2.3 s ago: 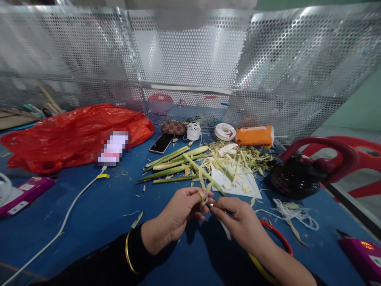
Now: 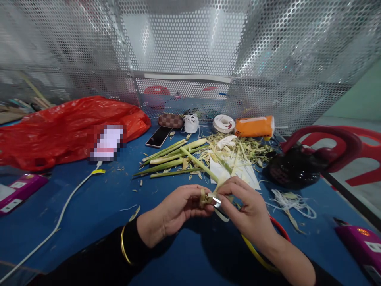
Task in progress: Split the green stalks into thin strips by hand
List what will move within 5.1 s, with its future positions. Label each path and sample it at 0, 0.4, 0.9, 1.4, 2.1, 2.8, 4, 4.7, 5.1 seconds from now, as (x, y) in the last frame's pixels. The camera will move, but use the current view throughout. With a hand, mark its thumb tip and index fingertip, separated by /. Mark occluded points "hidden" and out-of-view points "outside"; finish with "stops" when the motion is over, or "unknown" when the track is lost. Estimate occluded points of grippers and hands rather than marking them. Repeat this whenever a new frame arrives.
thin pale green stalk strip: (205, 197) (210, 198) (208, 188) (210, 191) (216, 215) (223, 218) (214, 202) (203, 188) (202, 186)
left hand: (211, 196)/(214, 196) (212, 193)/(216, 194) (213, 187)/(220, 190) (213, 187)/(217, 189) (220, 194)/(218, 204) (224, 214)/(229, 217) (216, 195)/(222, 204) (206, 181)/(210, 185) (201, 178)/(209, 183)
right hand: (221, 194)/(219, 202) (219, 195)/(217, 202) (220, 195)/(206, 188) (220, 189)/(215, 189) (209, 200)/(208, 197) (212, 195)/(215, 202) (223, 181)/(226, 190) (209, 202)/(216, 219) (215, 205)/(199, 202)

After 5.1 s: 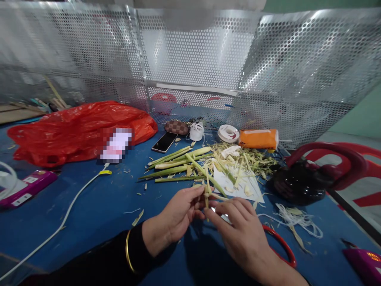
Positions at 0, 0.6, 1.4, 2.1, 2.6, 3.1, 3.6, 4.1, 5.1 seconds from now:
thin pale green stalk strip: (207, 194) (210, 195) (208, 197) (217, 205) (219, 212) (212, 201) (219, 217) (225, 227) (222, 221)
left hand: (207, 186)/(214, 191) (216, 194)/(215, 198) (217, 198)/(213, 198) (221, 200)/(220, 211) (225, 214)/(223, 218) (223, 205)/(218, 206) (227, 222)/(226, 228) (229, 229)/(221, 243) (228, 216)/(225, 228)
right hand: (220, 214)/(204, 210) (214, 228)/(204, 229) (218, 206)/(216, 214) (223, 193)/(223, 202) (223, 195)/(226, 207) (217, 212)/(223, 227) (222, 205)/(221, 208) (219, 208)/(222, 220) (228, 196)/(223, 195)

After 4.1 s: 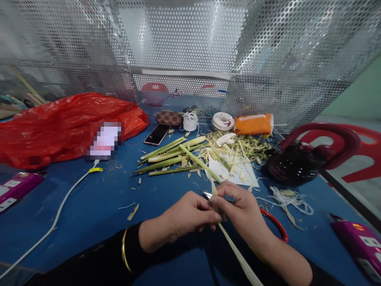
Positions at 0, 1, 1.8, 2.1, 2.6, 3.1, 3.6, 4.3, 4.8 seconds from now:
thin pale green stalk strip: (219, 214) (216, 209) (215, 201) (208, 185) (208, 187) (208, 192) (209, 193) (209, 192) (213, 202)
left hand: (223, 216)/(216, 230) (222, 204)/(220, 215) (219, 199)/(215, 211) (211, 183)/(214, 188) (215, 190)/(215, 186) (217, 192)/(214, 197) (218, 194)/(211, 201) (213, 189)/(213, 197) (221, 203)/(219, 208)
right hand: (213, 197)/(217, 208) (222, 184)/(217, 184) (216, 183)/(222, 196) (228, 189)/(227, 195) (208, 202)/(214, 216) (217, 187)/(216, 194) (221, 185)/(221, 194) (221, 180)/(221, 189) (216, 185)/(223, 201)

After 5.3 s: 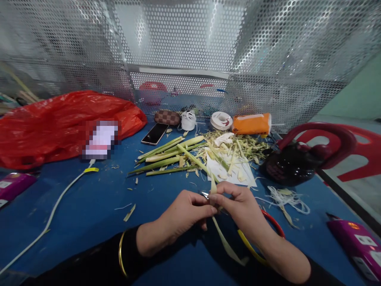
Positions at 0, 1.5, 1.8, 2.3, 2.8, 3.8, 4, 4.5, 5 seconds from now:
thin pale green stalk strip: (214, 207) (210, 202) (203, 187) (203, 189) (210, 197) (207, 188) (206, 184) (201, 186) (206, 196)
left hand: (219, 210)/(215, 220) (219, 206)/(215, 216) (213, 191)/(212, 189) (210, 190)/(208, 191) (218, 197)/(214, 203) (209, 192)/(211, 194) (209, 185)/(210, 188) (205, 182)/(205, 186) (216, 215)/(223, 224)
right hand: (210, 195)/(214, 205) (214, 189)/(210, 193) (211, 197)/(215, 207) (208, 202)/(211, 214) (214, 184)/(213, 193) (243, 165)/(241, 163) (220, 177)/(217, 181) (215, 190)/(217, 200) (208, 197)/(210, 206)

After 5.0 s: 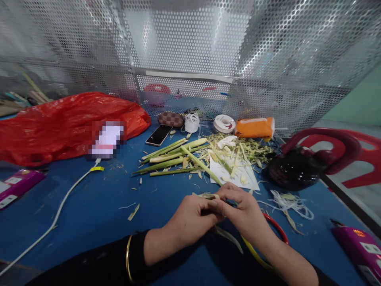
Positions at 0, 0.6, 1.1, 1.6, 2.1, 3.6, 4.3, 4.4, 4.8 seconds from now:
thin pale green stalk strip: (210, 197) (206, 201) (200, 191) (206, 197) (209, 196) (204, 186) (212, 196) stops
left hand: (220, 217)/(227, 226) (214, 197)/(215, 197) (208, 188)/(208, 188) (216, 195)/(215, 196) (214, 191)/(214, 194) (211, 190)/(205, 187) (218, 204)/(223, 204) (219, 204)/(224, 204) (222, 204)/(223, 201)
right hand: (212, 199)/(213, 208) (214, 223)/(202, 223) (204, 227)/(197, 223) (204, 217)/(195, 218) (213, 192)/(216, 200) (213, 208)/(201, 205) (221, 195)/(221, 204) stops

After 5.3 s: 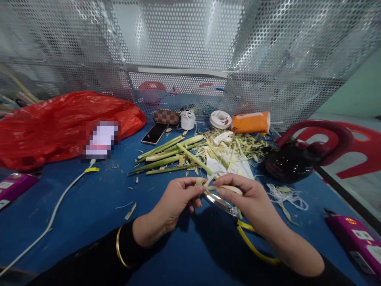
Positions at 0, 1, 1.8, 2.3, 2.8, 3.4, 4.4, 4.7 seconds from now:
thin pale green stalk strip: (204, 184) (206, 190) (206, 192) (208, 202) (208, 203) (211, 209) (219, 222) (218, 214)
left hand: (210, 186)/(209, 183) (210, 191)/(202, 189) (209, 197)/(206, 195) (205, 202)/(208, 201) (204, 204)/(208, 202) (205, 208)/(209, 207) (221, 233)/(223, 237) (224, 226)/(222, 228)
right hand: (216, 189)/(214, 188) (218, 194)/(223, 204) (211, 190)/(210, 191) (209, 193)/(210, 199) (211, 197)/(210, 201) (211, 194)/(213, 200) (217, 179)/(220, 186) (225, 173)/(227, 181)

